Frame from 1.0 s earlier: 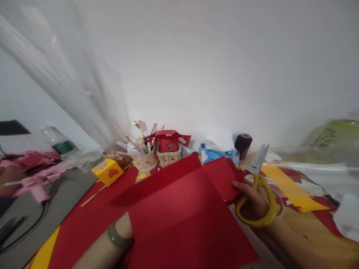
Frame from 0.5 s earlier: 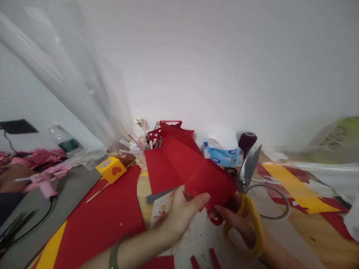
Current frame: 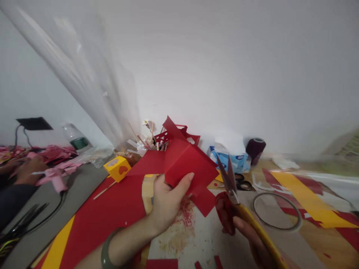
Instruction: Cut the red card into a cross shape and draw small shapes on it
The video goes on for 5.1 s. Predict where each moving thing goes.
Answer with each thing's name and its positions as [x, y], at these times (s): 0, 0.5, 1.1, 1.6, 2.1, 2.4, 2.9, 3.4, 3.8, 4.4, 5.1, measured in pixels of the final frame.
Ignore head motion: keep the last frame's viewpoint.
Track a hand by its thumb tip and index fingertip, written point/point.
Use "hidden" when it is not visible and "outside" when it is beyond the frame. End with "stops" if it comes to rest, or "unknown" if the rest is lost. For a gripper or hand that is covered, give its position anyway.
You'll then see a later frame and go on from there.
scissors with yellow and red handles: [236, 205] [232, 207] [233, 206] [233, 205] [235, 206] [236, 207] [236, 207] [246, 205] [247, 204] [247, 203] [257, 198]
left hand: [192, 172]/[192, 173] [198, 176]/[197, 182] [201, 178]/[201, 178] [201, 178]/[202, 182] [202, 180]/[202, 182] [201, 179]/[202, 182] [187, 174]/[193, 178] [197, 174]/[193, 178] [195, 176]/[189, 173] [197, 176]/[194, 180] [197, 175]/[193, 172]
right hand: [231, 216]/[218, 214] [225, 219]/[212, 211] [220, 211]/[233, 234] [221, 213]/[215, 213] [224, 214]/[213, 204] [225, 215]/[237, 232] [225, 213]/[237, 237] [236, 208]/[239, 231] [236, 207]/[239, 226] [233, 205]/[242, 226] [241, 195]/[243, 219]

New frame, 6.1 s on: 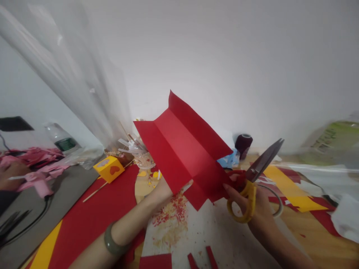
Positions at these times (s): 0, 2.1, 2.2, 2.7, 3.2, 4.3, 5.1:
large creased red card: [184, 149] [168, 125] [164, 127] [163, 135] [177, 151] stops
scissors with yellow and red handles: [250, 185] hidden [259, 178] [216, 200] stops
left hand: [191, 175]/[182, 169] [164, 146]/[164, 158] [170, 148]/[169, 157] [177, 158]/[178, 167] [191, 170]/[191, 177] stops

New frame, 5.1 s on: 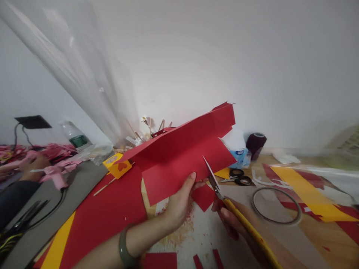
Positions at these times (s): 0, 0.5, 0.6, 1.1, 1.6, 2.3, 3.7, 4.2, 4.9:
large creased red card: [182, 152] [181, 151] [181, 151] [180, 151] [180, 151] [187, 153] [194, 156] [197, 163] [199, 162]
left hand: [197, 170]/[200, 176] [195, 170]/[200, 176] [195, 170]/[200, 175] [195, 170]/[200, 177] [195, 170]/[199, 175] [197, 175]/[198, 179] [201, 180]/[203, 186] [207, 185]/[215, 203] [212, 187]/[211, 188]
right hand: [218, 206]/[216, 217] [218, 208]/[221, 223] [217, 207]/[224, 224] [216, 206]/[225, 221] [215, 208]/[226, 222] [220, 204]/[222, 220] [219, 201]/[222, 218] [226, 201]/[222, 217] [223, 201]/[219, 214]

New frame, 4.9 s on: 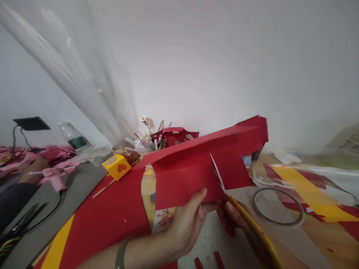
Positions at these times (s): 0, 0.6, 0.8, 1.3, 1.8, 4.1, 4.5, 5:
large creased red card: [199, 162] [200, 164] [200, 164] [200, 162] [200, 162] [212, 141] [181, 125] [200, 125]
scissors with yellow and red handles: [228, 197] [228, 196] [228, 197] [228, 196] [229, 196] [245, 185] [236, 191] [229, 201]
left hand: [212, 188]/[211, 189] [214, 190]/[216, 197] [216, 190]/[217, 200] [216, 188]/[215, 200] [215, 190]/[217, 201] [187, 160]/[173, 133] [176, 150]/[149, 121] [181, 155]/[154, 125]
right hand: [224, 202]/[219, 216] [223, 201]/[233, 224] [222, 202]/[236, 234] [221, 198]/[243, 236] [223, 200]/[237, 233] [238, 183]/[235, 204] [236, 196]/[229, 208] [219, 213]/[219, 212]

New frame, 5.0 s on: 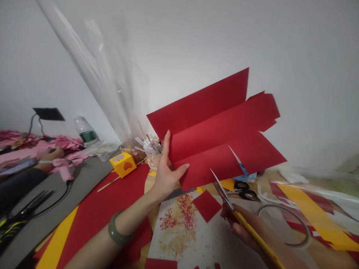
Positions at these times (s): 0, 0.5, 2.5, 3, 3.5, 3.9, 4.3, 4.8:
large creased red card: [213, 134] [210, 137] [218, 163] [185, 139] [190, 142] [194, 144] [193, 147] [193, 148]
scissors with yellow and red handles: [234, 213] [243, 201] hidden [253, 198] [237, 206] stops
left hand: [193, 161]/[169, 129] [180, 154]/[181, 147] [201, 180]/[205, 184] [187, 158]/[176, 144] unknown
right hand: [224, 223]/[222, 223] [241, 203]/[235, 216] unknown

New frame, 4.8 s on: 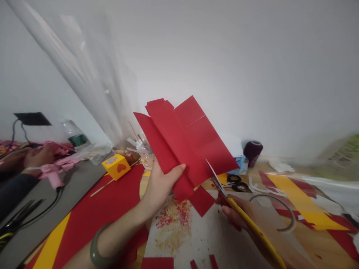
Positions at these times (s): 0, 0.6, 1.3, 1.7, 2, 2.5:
right hand: [217, 203]/[222, 215] [219, 203]/[225, 216] [219, 203]/[229, 218] [218, 204]/[223, 214] stops

